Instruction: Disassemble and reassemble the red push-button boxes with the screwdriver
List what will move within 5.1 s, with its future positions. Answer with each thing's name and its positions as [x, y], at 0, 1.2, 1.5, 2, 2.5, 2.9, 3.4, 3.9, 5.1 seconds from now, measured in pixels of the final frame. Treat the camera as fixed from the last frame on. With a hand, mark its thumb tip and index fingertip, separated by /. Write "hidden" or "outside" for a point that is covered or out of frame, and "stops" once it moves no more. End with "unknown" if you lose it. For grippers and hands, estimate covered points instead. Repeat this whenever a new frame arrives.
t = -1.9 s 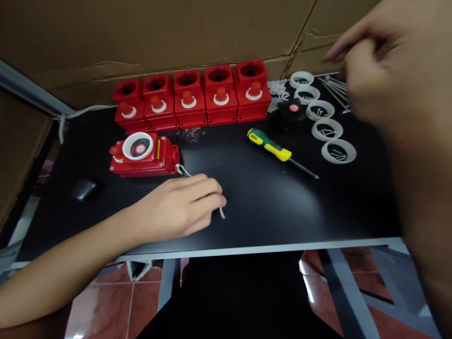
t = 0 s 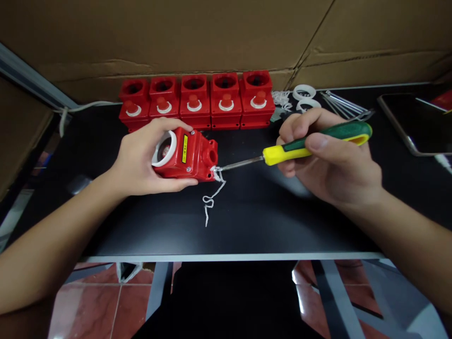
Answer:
green and yellow screwdriver: [293, 151] [300, 159] [299, 159] [289, 146] [284, 143] [287, 141] [285, 143] [286, 146] [277, 166]
left hand: [198, 184]/[192, 132] [198, 180]/[190, 131] [197, 180]/[192, 132] [197, 180]/[192, 132] [198, 180]/[193, 134] [197, 177]/[192, 131] stops
right hand: [303, 138]/[296, 140] [291, 163]/[293, 156] [285, 164]/[289, 155] [306, 136]/[301, 132] [312, 125]/[293, 131] [295, 135]/[297, 128] [293, 124]/[294, 131] [288, 121]/[292, 128] [257, 153]/[264, 165]

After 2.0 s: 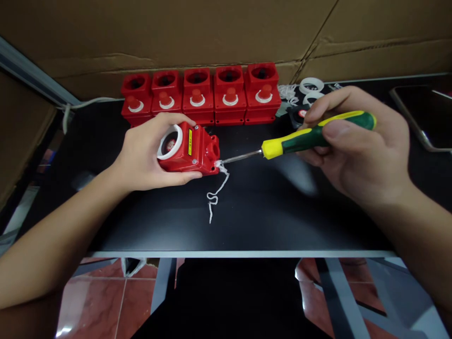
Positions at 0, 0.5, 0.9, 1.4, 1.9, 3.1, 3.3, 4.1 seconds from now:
green and yellow screwdriver: [297, 141] [291, 138] [293, 137] [291, 139] [292, 142] [282, 162] [285, 151] [297, 142]
white string: [215, 193] [215, 193] [215, 193] [215, 193] [215, 193] [215, 193] [215, 193] [216, 180]
left hand: [200, 177]/[195, 128] [200, 177]/[196, 130] [200, 174]/[194, 127] [199, 172]/[192, 127] [199, 171]/[192, 125] [199, 172]/[191, 122] [198, 172]/[192, 123] [191, 170]/[192, 131]
right hand: [316, 130]/[308, 127] [323, 118]/[300, 126] [303, 130]/[305, 123] [300, 118]/[301, 127] [295, 115]/[299, 123] [262, 149]/[269, 161] [264, 150]/[277, 151] [275, 153]/[293, 142]

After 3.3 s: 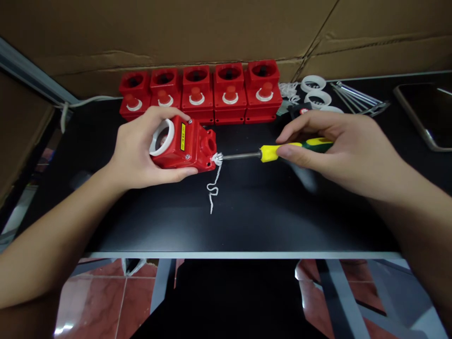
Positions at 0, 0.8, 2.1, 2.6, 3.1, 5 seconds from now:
red push-button box with white ring and black dial: [182, 144] [179, 150] [171, 153] stops
green and yellow screwdriver: [286, 151] [298, 141] [284, 155] [275, 163] [261, 159] [242, 170]
white string: [213, 186] [215, 179] [211, 190] [210, 195] [210, 193] [211, 189]
small silver screw: hidden [226, 152] [221, 169] hidden hidden [359, 179]
left hand: [197, 172]/[191, 121] [190, 169]/[191, 129] [201, 173]/[196, 181] [211, 183]/[208, 185] [206, 176]/[206, 179] [207, 203]/[208, 205]
right hand: [264, 150]/[277, 150] [275, 153]/[294, 141] [267, 163]/[282, 154] [256, 170]/[277, 161] [263, 166]/[266, 165] [354, 145]/[365, 137]

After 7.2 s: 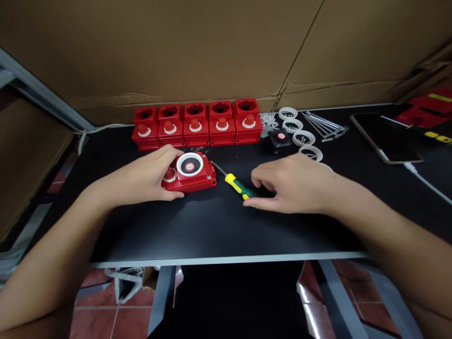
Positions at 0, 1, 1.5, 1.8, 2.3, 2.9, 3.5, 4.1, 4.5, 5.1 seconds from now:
red push-button box with white ring and black dial: [189, 173] [229, 205] stops
green and yellow screwdriver: [237, 186] [313, 142] [308, 148] [304, 153] [296, 162] [295, 158] [278, 161] [277, 161] [296, 150] [295, 153]
left hand: [182, 195]/[183, 167] [207, 219]/[228, 188] [209, 221]/[227, 188] stops
right hand: [246, 198]/[264, 193] [418, 53]/[324, 117] unknown

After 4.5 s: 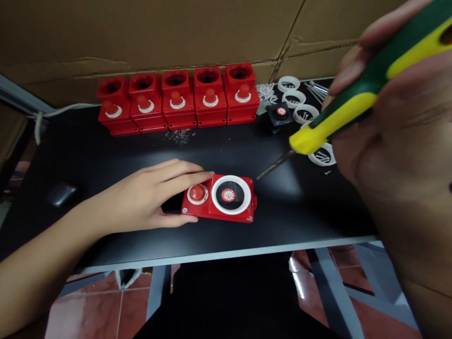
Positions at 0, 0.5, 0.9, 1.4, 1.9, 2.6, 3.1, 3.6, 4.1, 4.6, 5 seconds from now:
green and yellow screwdriver: [350, 105] [344, 112] [340, 116] [334, 100] [334, 99] [334, 113] [331, 106] [331, 103] [330, 99] hidden [332, 110]
left hand: [197, 217]/[214, 178] [197, 217]/[215, 178] [197, 216]/[216, 177] [195, 213]/[214, 173] [194, 212]/[215, 174] [189, 216]/[212, 179] [191, 214]/[212, 177] stops

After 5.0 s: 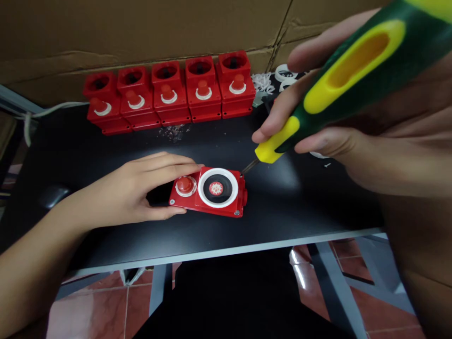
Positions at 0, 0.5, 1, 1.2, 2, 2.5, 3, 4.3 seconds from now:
green and yellow screwdriver: [328, 94] hidden [332, 103] hidden [332, 94] [333, 106] [322, 86] [326, 85]

